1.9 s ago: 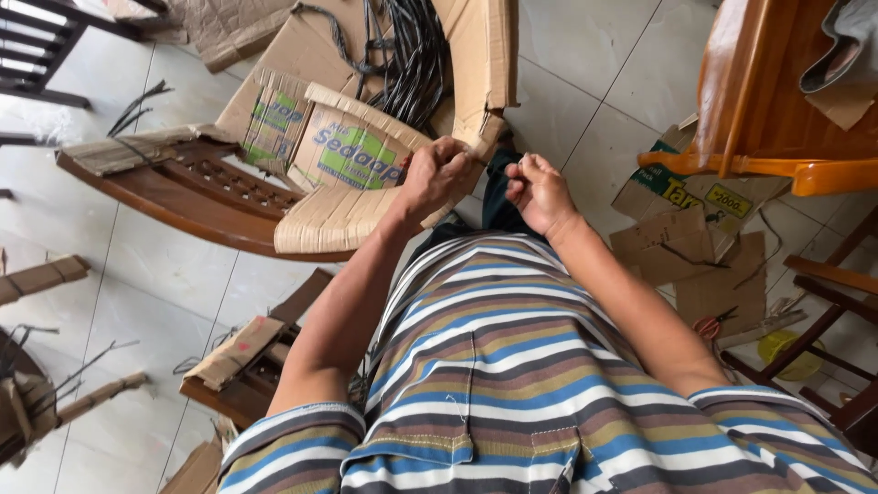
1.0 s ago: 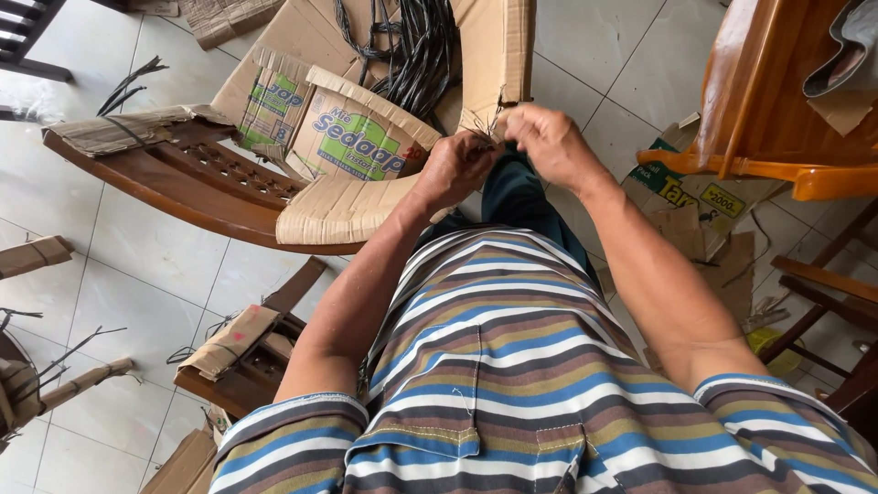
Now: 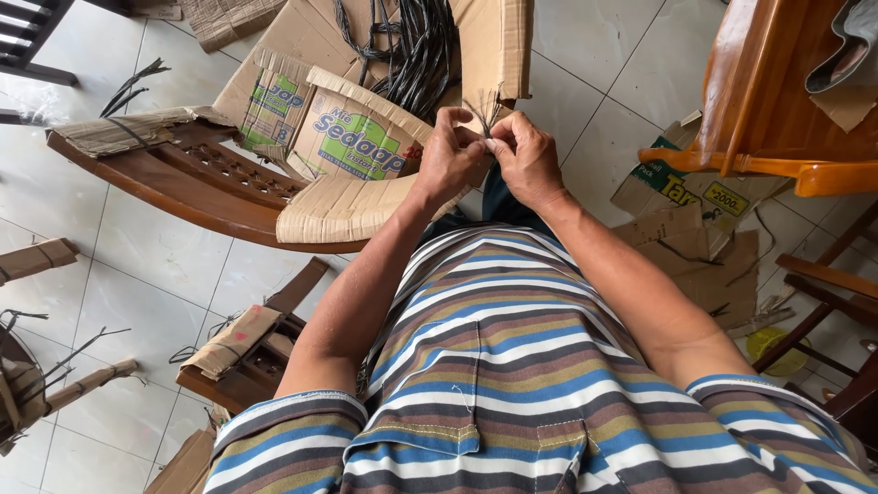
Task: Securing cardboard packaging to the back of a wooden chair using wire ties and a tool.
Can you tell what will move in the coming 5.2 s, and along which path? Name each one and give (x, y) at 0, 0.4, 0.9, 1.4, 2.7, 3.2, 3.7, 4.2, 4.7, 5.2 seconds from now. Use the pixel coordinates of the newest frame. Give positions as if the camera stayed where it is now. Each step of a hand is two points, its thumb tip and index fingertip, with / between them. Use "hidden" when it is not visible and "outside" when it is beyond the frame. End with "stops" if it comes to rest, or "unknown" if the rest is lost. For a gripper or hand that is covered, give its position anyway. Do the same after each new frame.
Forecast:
black plastic twine tie: (486, 129) (484, 129) (489, 125) (493, 130) (511, 152) (488, 159) (511, 152) (504, 140) (521, 139) (514, 130)
left hand: (480, 145)/(469, 119) (483, 151)/(468, 118) (484, 152)/(470, 120) (502, 148)/(495, 140) (511, 161)/(508, 166) (471, 170)/(469, 181) (521, 152)/(517, 156) (487, 116)/(492, 125) (522, 145)/(514, 137) (520, 144)/(514, 145)
right hand: (489, 140)/(494, 134) (488, 140)/(486, 139) (496, 140)/(499, 130) (507, 130)/(504, 118) (521, 151)/(519, 157) (506, 146)/(504, 148) (519, 149)/(515, 154) (523, 149)/(522, 153) (527, 138)/(526, 143) (520, 139)/(519, 119)

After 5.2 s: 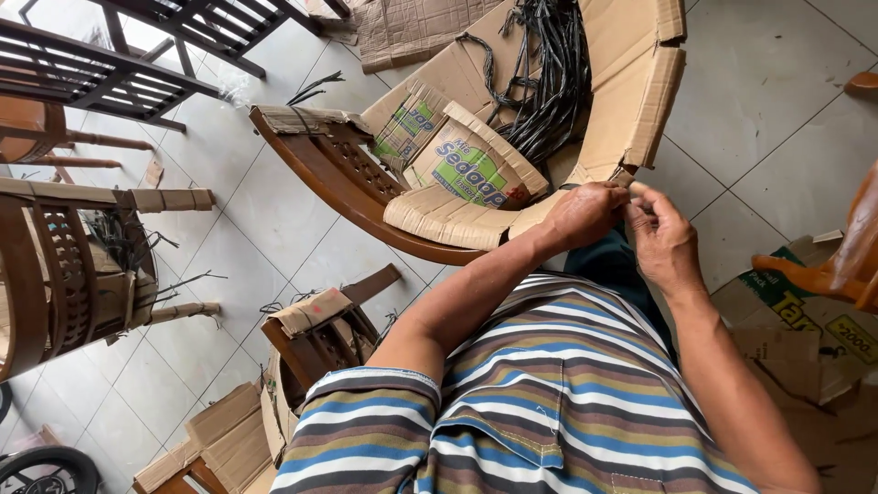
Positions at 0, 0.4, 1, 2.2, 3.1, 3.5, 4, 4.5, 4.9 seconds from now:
black plastic twine tie: (627, 195) (627, 201) (618, 207) (619, 191) (614, 194) (608, 196) (604, 190) (611, 193) (608, 196)
left hand: (629, 210)/(622, 210) (622, 208)/(622, 204) (609, 213)/(601, 214) (615, 204)/(606, 182) (617, 209)/(608, 192) (606, 204)/(597, 206) stops
right hand: (632, 204)/(636, 186) (635, 202)/(634, 204) (638, 206)/(631, 216) (639, 201)/(629, 201) (637, 191)/(625, 198) (630, 193)/(618, 199) (620, 186)/(613, 200) (632, 181)/(624, 191) (628, 188)/(623, 199)

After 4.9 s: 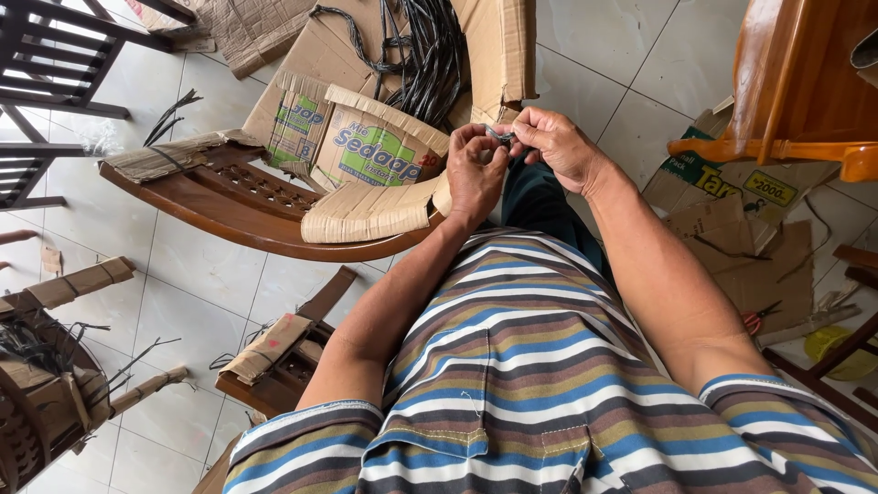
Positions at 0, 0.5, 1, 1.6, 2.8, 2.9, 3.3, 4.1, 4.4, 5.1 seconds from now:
black plastic twine tie: (501, 137) (503, 137) (508, 137) (508, 134) (505, 136) (508, 133) (508, 140) (518, 141) (543, 128) (510, 120)
left hand: (503, 150)/(499, 150) (490, 153)/(496, 141) (511, 159)/(490, 155) (506, 152)/(495, 149) (475, 147)/(471, 148) (480, 143)/(478, 146) (467, 139)/(480, 134) (504, 138)/(516, 134) (548, 113)/(554, 110) (478, 121)/(483, 126)
right hand: (514, 123)/(513, 136) (520, 113)/(516, 126) (529, 118)/(525, 126) (532, 121)/(529, 126) (555, 132)/(547, 144) (561, 125)/(551, 136) (553, 143)/(546, 156) (540, 138)/(537, 151) (540, 136)/(536, 147) (545, 108)/(553, 128)

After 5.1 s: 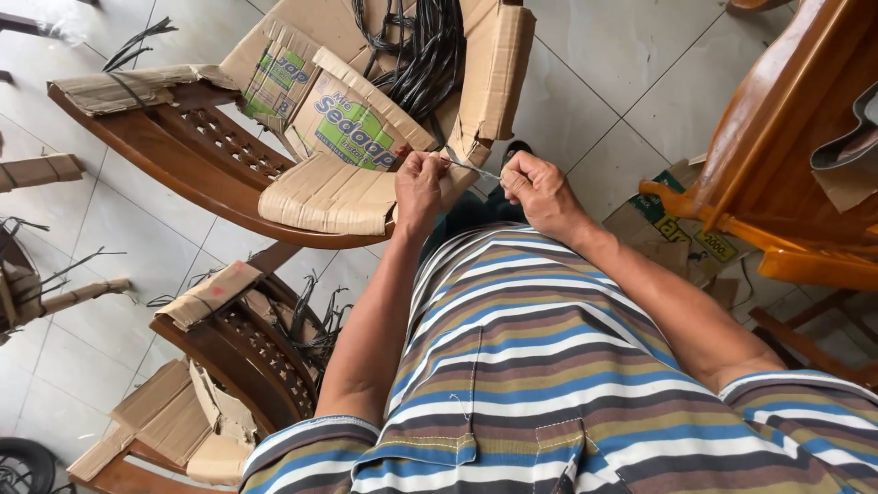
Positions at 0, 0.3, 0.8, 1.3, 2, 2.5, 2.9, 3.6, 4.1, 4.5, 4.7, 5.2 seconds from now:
black plastic twine tie: (469, 167) (460, 165) (491, 173) (491, 168) (488, 166) (500, 169) (504, 156) (491, 147) (495, 153) (486, 168) (488, 167) (492, 155)
left hand: (441, 157)/(446, 162) (436, 162)/(440, 167) (490, 190)/(489, 193) (483, 173)/(488, 180) (448, 140)/(457, 148) (478, 134)/(483, 145) (495, 159)/(500, 153) (493, 165)/(489, 160) (486, 153)/(487, 151) (484, 166)/(478, 148) (479, 165)/(481, 146) (491, 172)/(493, 170)
right hand: (500, 169)/(504, 189) (494, 160)/(493, 179) (494, 171)/(492, 177) (506, 164)/(502, 176) (506, 167)/(499, 172) (521, 160)/(522, 176) (512, 152)/(516, 169) (499, 149)/(494, 157) (508, 151)/(507, 165) (490, 179)/(491, 188) (491, 173)/(492, 184) (491, 153)/(476, 150)

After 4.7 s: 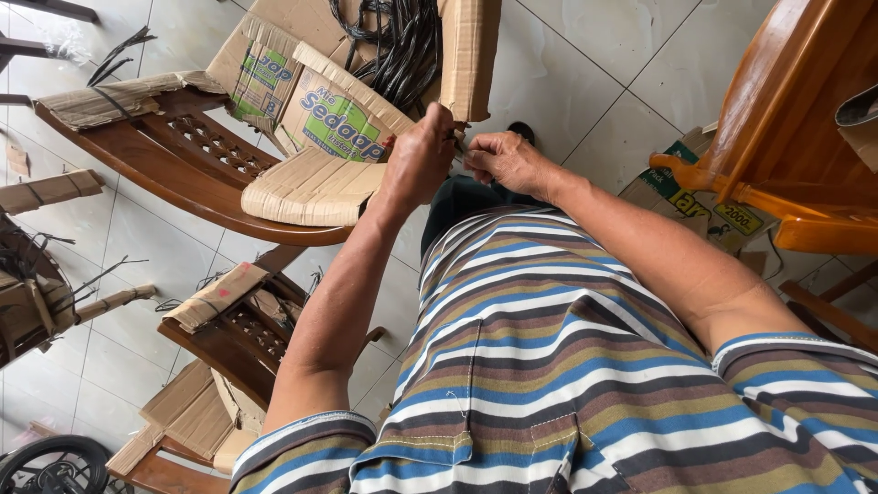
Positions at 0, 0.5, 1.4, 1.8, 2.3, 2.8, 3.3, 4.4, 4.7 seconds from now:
left hand: (450, 148)/(449, 127) (459, 154)/(463, 152) (449, 151)/(451, 150) (442, 151)/(440, 157) (442, 151)/(426, 130) (442, 150)/(428, 128) (443, 148)/(428, 128) (449, 148)/(446, 145) (444, 162)/(438, 144)
right hand: (464, 155)/(465, 167) (460, 134)/(443, 132) (464, 136)/(462, 134) (476, 136)/(473, 130) (453, 156)/(467, 146) (457, 153)/(467, 149) (459, 154)/(464, 156) (474, 156)/(470, 154) (460, 137)/(467, 146)

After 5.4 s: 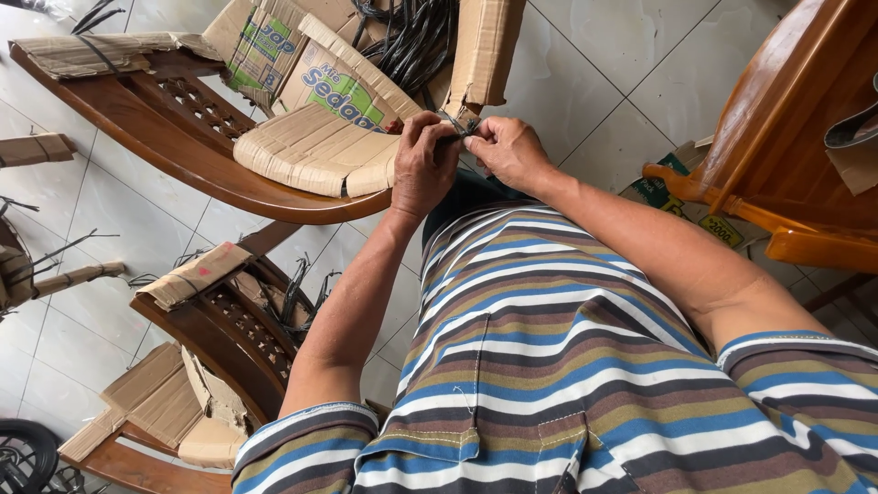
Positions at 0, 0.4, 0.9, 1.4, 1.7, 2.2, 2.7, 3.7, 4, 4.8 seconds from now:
left hand: (458, 140)/(452, 132) (473, 137)/(455, 134) (461, 139)/(452, 136) (470, 141)/(461, 141) (464, 141)/(461, 142) (455, 146)/(455, 151) (457, 150)/(457, 154) (459, 161)/(461, 161) (459, 164)/(460, 161) (447, 152)/(444, 129)
right hand: (469, 140)/(474, 147) (472, 142)/(474, 147) (486, 118)/(473, 107) (472, 125)/(471, 125) (472, 128)/(483, 129) (475, 131)/(484, 131) (479, 143)/(488, 142) (464, 149)/(469, 153) (465, 147)/(469, 149) (471, 138)/(468, 137)

